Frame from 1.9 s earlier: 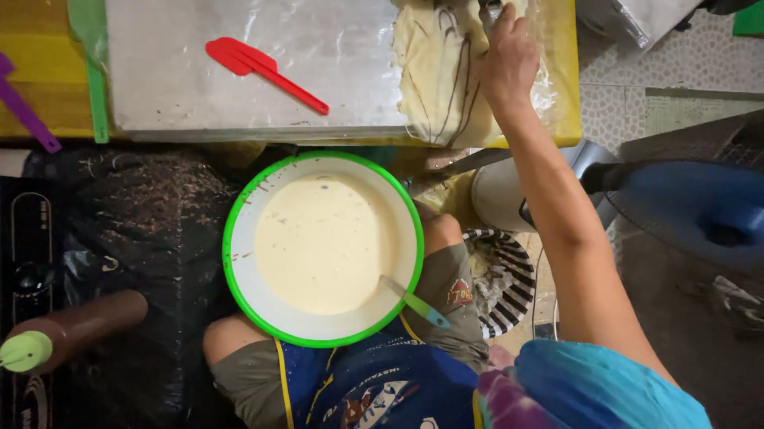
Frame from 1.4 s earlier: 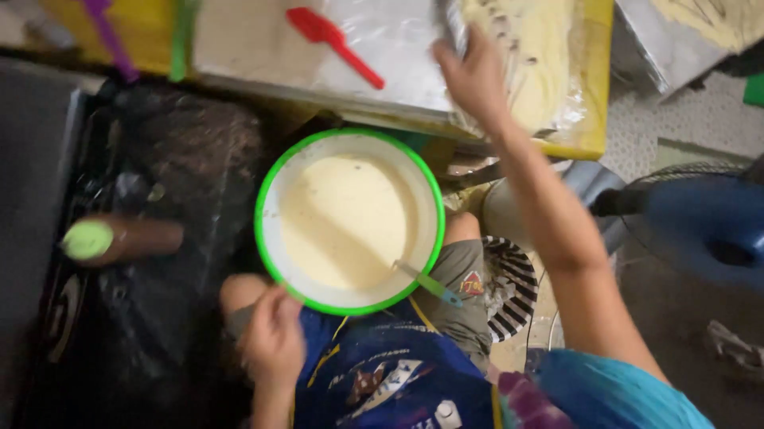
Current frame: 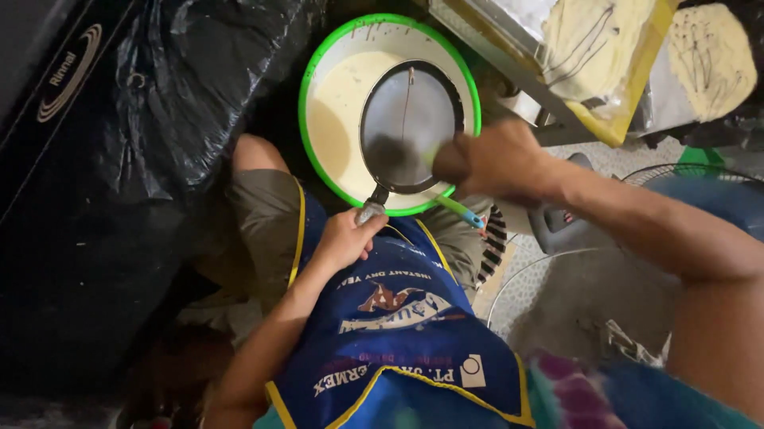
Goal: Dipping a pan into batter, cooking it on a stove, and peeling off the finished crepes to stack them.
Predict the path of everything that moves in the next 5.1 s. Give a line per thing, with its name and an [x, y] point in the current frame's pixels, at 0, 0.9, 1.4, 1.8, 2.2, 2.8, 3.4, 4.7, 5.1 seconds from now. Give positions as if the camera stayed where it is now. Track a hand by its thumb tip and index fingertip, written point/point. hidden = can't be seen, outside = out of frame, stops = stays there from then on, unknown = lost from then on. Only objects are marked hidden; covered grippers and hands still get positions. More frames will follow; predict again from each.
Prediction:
frying pan with wrapped handle: [412, 127] outside [28, 71] [357, 89] [372, 97] [370, 78] [362, 52] [450, 107] [425, 105]
chocolate squeeze bottle with green cap: [460, 161] outside outside [160, 12] stops
ladle with green and blue handle: [458, 210] [458, 210] [447, 194] [438, 182] [501, 167] [459, 115] [473, 99] [474, 93] [488, 84]
left hand: [384, 218]/[375, 229] [182, 216]/[172, 226] [228, 198]/[201, 207] [342, 204]/[328, 216] [327, 187]/[301, 200] [347, 149]/[339, 175] [368, 158]/[374, 174] [403, 200]/[399, 214] [383, 188]/[372, 201]
right hand: [462, 171]/[467, 123] [243, 27]/outside [359, 154]/[366, 123] [471, 189]/[469, 190] [540, 183]/[536, 183] [502, 171]/[504, 144] [520, 167]/[523, 139] [508, 164]/[519, 137] [511, 160]/[523, 135]

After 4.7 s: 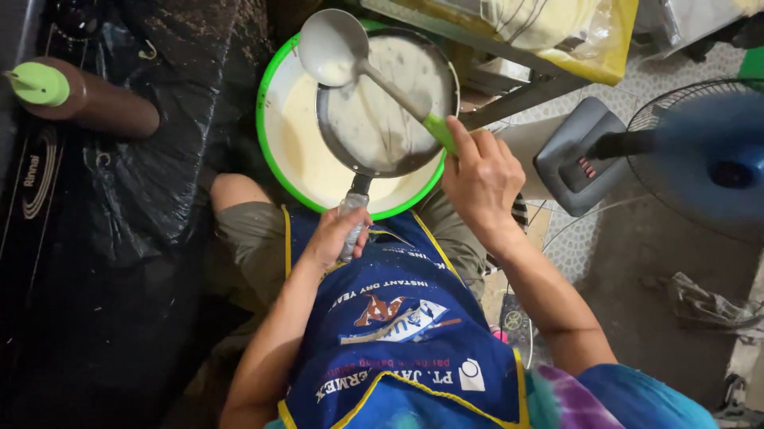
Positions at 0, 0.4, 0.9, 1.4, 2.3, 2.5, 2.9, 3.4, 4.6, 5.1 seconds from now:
frying pan with wrapped handle: [388, 104] [361, 109] [348, 126] [351, 122] [95, 171] outside outside hidden hidden hidden
ladle with green and blue handle: [388, 89] [410, 73] [412, 171] [406, 187] [427, 189] stops
left hand: [364, 208]/[367, 222] [339, 201]/[336, 215] [283, 207]/[261, 198] [298, 208]/[278, 200] [205, 292]/[227, 305] [113, 288]/[143, 289] [11, 250]/[73, 221] [489, 2]/outside unknown
right hand: [454, 148]/[453, 119] [462, 141]/[467, 113] [445, 195]/[442, 185] [436, 209]/[432, 204] [215, 322]/[199, 314] [236, 303]/[227, 294] [381, 173]/[375, 165] outside unknown

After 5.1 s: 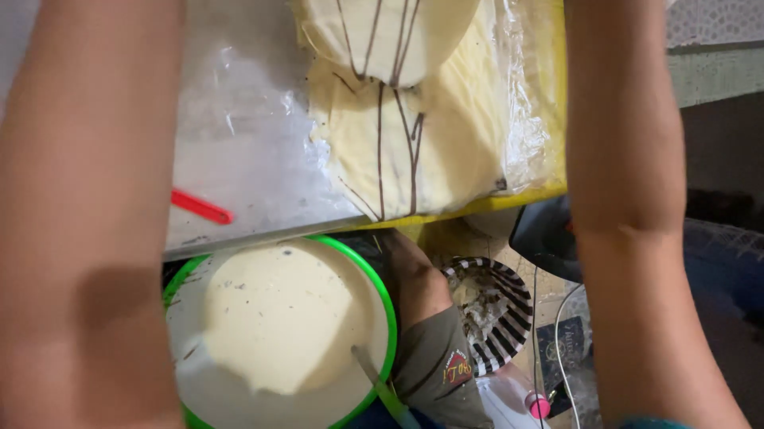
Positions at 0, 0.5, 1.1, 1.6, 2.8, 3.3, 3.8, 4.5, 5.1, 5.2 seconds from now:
green frying pan with black handle: outside outside outside outside [171, 250] outside [390, 56] outside [37, 353] [49, 344]
crepe with chocolate stripes: outside outside outside outside [149, 265] [257, 150] [344, 58] [385, 3] outside outside

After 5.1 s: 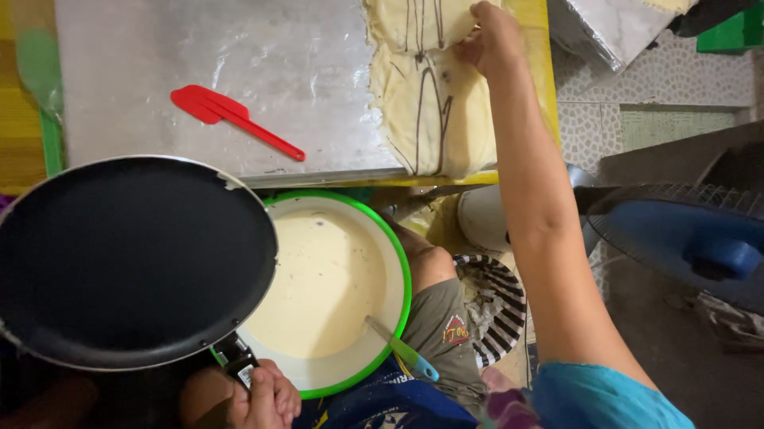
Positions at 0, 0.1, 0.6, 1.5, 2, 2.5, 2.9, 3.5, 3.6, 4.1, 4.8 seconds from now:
green frying pan with black handle: [134, 262] [141, 259] [154, 265] outside [287, 386] [195, 400] outside [264, 394] [309, 372] [388, 345] [250, 348]
chocolate squeeze bottle with green cap: hidden hidden hidden [102, 336] [361, 377] [337, 318] [193, 354] [32, 394] stops
left hand: [258, 369]/[276, 375] [262, 367]/[281, 375] [267, 377]/[285, 387] outside outside outside outside outside outside outside outside
right hand: [471, 12]/[471, 19] [474, 15]/[473, 21] [497, 53]/[499, 30] [40, 384]/[50, 320] [340, 425]/[340, 370] [298, 383]/[309, 319] outside [500, 341]/[506, 345] [508, 345]/[509, 319] [541, 340]/[540, 337] [503, 317]/[506, 316]

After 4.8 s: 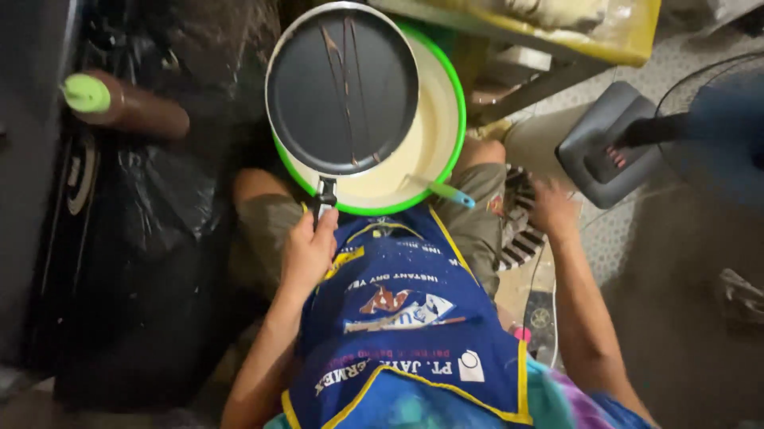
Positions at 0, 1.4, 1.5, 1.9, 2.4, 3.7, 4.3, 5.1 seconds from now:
green frying pan with black handle: [341, 89] [323, 104] [313, 103] [327, 100] [375, 126] [403, 132] [390, 123] [363, 103]
ladle with green and blue handle: [442, 189] [389, 118] [389, 105] [381, 108] [408, 114] [422, 106] [439, 98] [442, 112]
left hand: [331, 220]/[335, 241] [312, 170]/[313, 190] [305, 171]/[308, 191] [334, 194]/[343, 211] [351, 173]/[352, 193] [368, 211]/[368, 230] [349, 212]/[345, 229] [334, 206]/[331, 226]
right hand: [536, 207]/[537, 210] [467, 160]/[449, 131] [468, 149]/[453, 120] [464, 160]/[449, 128] [476, 171]/[467, 140] [493, 156]/[479, 125] [507, 158]/[505, 133] [497, 173]/[504, 152]

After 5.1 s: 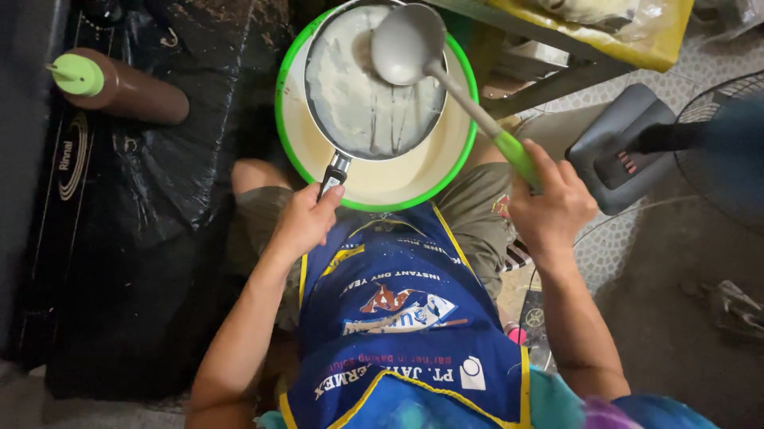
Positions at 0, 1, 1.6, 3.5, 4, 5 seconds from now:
green frying pan with black handle: [375, 80] [211, 100] outside hidden hidden hidden
frying pan with wrapped handle: hidden outside outside outside [48, 9] [349, 130]
chocolate squeeze bottle with green cap: [119, 88] [119, 88] [119, 88] [119, 88] [212, 100] [407, 125]
ladle with green and blue handle: [460, 95] [424, 184] hidden [456, 185] stops
left hand: [339, 190]/[335, 210] [247, 257]/[268, 273] outside [258, 215]/[289, 227] [338, 173]/[306, 153] [344, 231]/[344, 247]
right hand: [513, 164]/[524, 143] [455, 207]/[450, 188] outside outside [334, 111]/[307, 160] [404, 169]/[399, 109]

